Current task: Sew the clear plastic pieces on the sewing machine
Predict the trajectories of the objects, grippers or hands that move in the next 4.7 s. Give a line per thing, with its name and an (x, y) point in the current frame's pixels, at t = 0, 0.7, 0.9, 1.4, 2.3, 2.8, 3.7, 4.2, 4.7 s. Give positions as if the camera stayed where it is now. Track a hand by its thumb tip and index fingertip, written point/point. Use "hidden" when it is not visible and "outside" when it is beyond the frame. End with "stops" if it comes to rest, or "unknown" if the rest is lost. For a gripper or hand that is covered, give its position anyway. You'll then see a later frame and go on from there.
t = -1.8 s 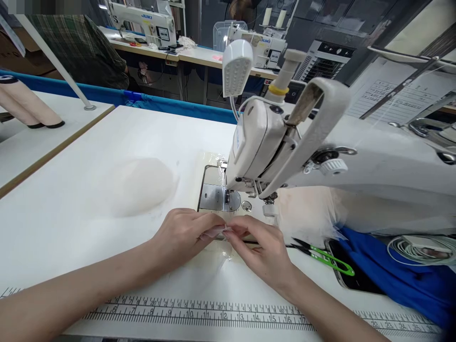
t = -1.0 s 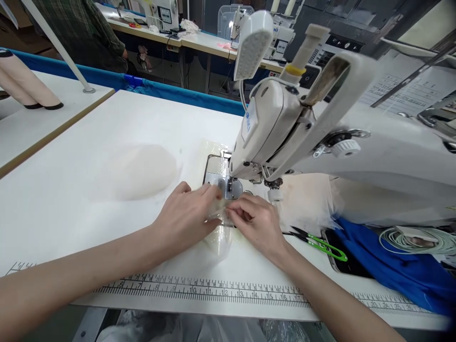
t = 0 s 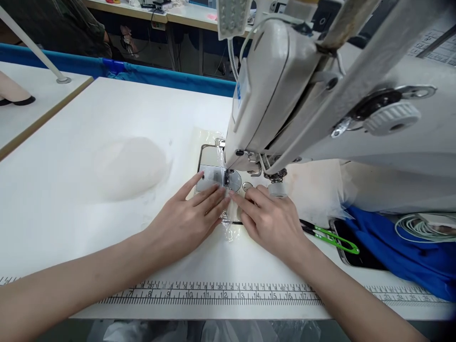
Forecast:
clear sheer plastic piece: (228, 207) (228, 198) (227, 198) (227, 196) (225, 196) (226, 202) (224, 190) stops
left hand: (220, 214)/(233, 198) (218, 201)/(233, 191) (218, 202)/(232, 191) (220, 201)/(232, 190) (209, 190)/(220, 196) (224, 203)/(228, 203) (218, 201)/(231, 193) stops
right hand: (246, 203)/(231, 192) (246, 200)/(235, 188) (246, 201)/(235, 188) (247, 200)/(235, 187) (241, 196)/(232, 196) (237, 200)/(230, 200) (238, 197)/(231, 197) (235, 203)/(230, 195) (235, 200)/(231, 190)

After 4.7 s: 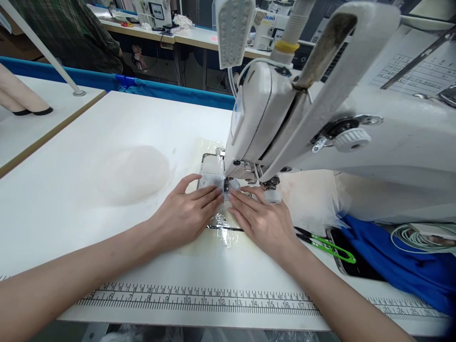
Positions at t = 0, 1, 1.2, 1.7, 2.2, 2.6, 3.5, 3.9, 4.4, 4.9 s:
left hand: (214, 206)/(228, 201) (215, 201)/(227, 193) (222, 209)/(225, 187) (209, 194)/(221, 190) (206, 194)/(224, 194) (211, 199)/(226, 198) (214, 205)/(227, 198) (212, 205)/(227, 195) (212, 208)/(226, 201) (211, 207)/(226, 201)
right hand: (234, 207)/(230, 197) (232, 202)/(231, 189) (234, 201)/(232, 188) (242, 211)/(222, 205) (238, 219)/(223, 217) (240, 203)/(234, 194) (235, 201)/(233, 185) (241, 207)/(227, 199) (245, 214)/(227, 209) (246, 216)/(227, 210)

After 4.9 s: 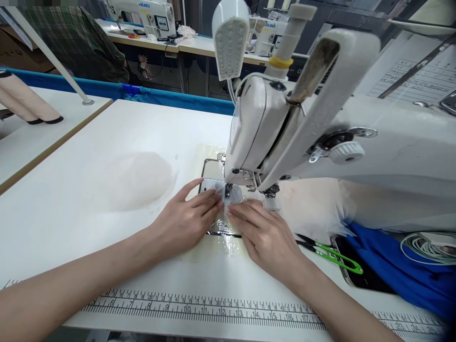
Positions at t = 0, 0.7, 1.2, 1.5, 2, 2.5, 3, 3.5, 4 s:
clear sheer plastic piece: (226, 203) (225, 201) (225, 199) (225, 196) (224, 196) (235, 207) (222, 245) (221, 289) (232, 325)
left hand: (212, 213)/(227, 207) (213, 208)/(225, 199) (215, 210)/(225, 198) (216, 204)/(225, 192) (214, 200)/(225, 187) (220, 210)/(230, 198) (218, 220)/(208, 224) outside (225, 325)/(237, 259)
right hand: (247, 223)/(228, 217) (250, 215)/(229, 208) (252, 216)/(230, 210) (251, 213)/(230, 204) (248, 208)/(232, 197) (242, 215)/(235, 213) (241, 253)/(235, 250) (245, 235)/(221, 238) (235, 297)/(228, 303)

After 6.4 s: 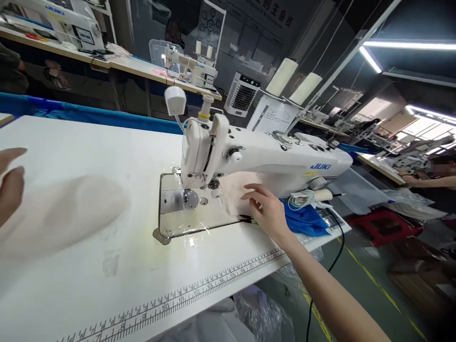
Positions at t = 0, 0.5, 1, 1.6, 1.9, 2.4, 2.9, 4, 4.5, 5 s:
clear sheer plastic piece: hidden (243, 194) (195, 226) (182, 259) (172, 268) (183, 245) (183, 241) (183, 243) (186, 240) (187, 242)
right hand: (252, 199)/(240, 197) (253, 192)/(247, 179) (229, 224)/(229, 228) (201, 255)/(199, 210) (194, 238)/(192, 233) (193, 216)/(193, 219) (192, 219)/(188, 218) (193, 221)/(187, 220) (198, 225)/(191, 232) (201, 232)/(196, 240)

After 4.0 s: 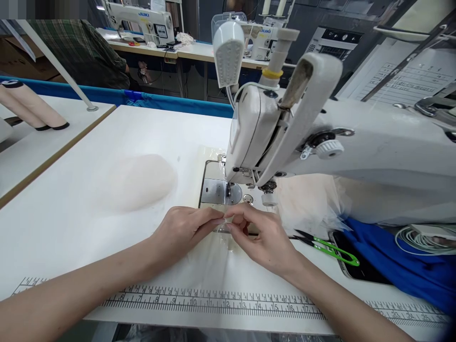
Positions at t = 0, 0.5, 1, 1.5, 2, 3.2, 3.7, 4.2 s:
clear sheer plastic piece: (217, 247) (221, 245) (221, 249) (222, 247) (221, 231) (228, 221) (229, 218) (228, 216)
left hand: (219, 219)/(221, 219) (221, 226)/(228, 220) (219, 233)/(222, 229) (218, 232)/(210, 244) (213, 221)/(219, 219) (225, 218)/(231, 205) (226, 218)/(231, 204) (226, 214)/(230, 200)
right hand: (232, 224)/(225, 221) (237, 232)/(227, 239) (239, 243)/(232, 251) (228, 228)/(232, 236) (228, 211)/(227, 215) (245, 209)/(235, 196) (246, 209)/(235, 195) (249, 206)/(236, 191)

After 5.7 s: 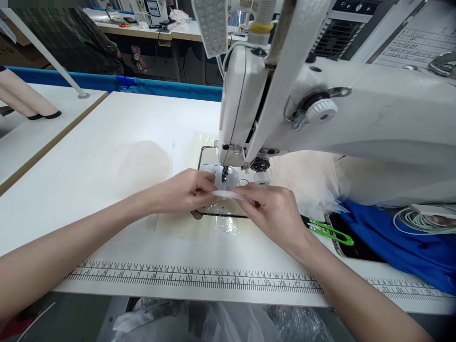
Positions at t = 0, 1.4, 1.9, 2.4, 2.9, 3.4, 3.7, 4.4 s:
clear sheer plastic piece: (225, 194) (225, 191) (223, 185) (225, 193) (222, 190) (222, 184) stops
left hand: (220, 196)/(211, 209) (214, 191)/(225, 185) (216, 184)/(223, 185) (220, 190)/(221, 195) (213, 197)/(226, 191) (215, 191)/(225, 185) (213, 191)/(222, 188) (213, 186)/(222, 183)
right hand: (239, 194)/(229, 195) (237, 189)/(230, 186) (235, 179)/(233, 182) (233, 189)/(229, 190) (234, 198)/(226, 200) (236, 191)/(226, 193) (232, 193)/(226, 192) (234, 190)/(227, 186)

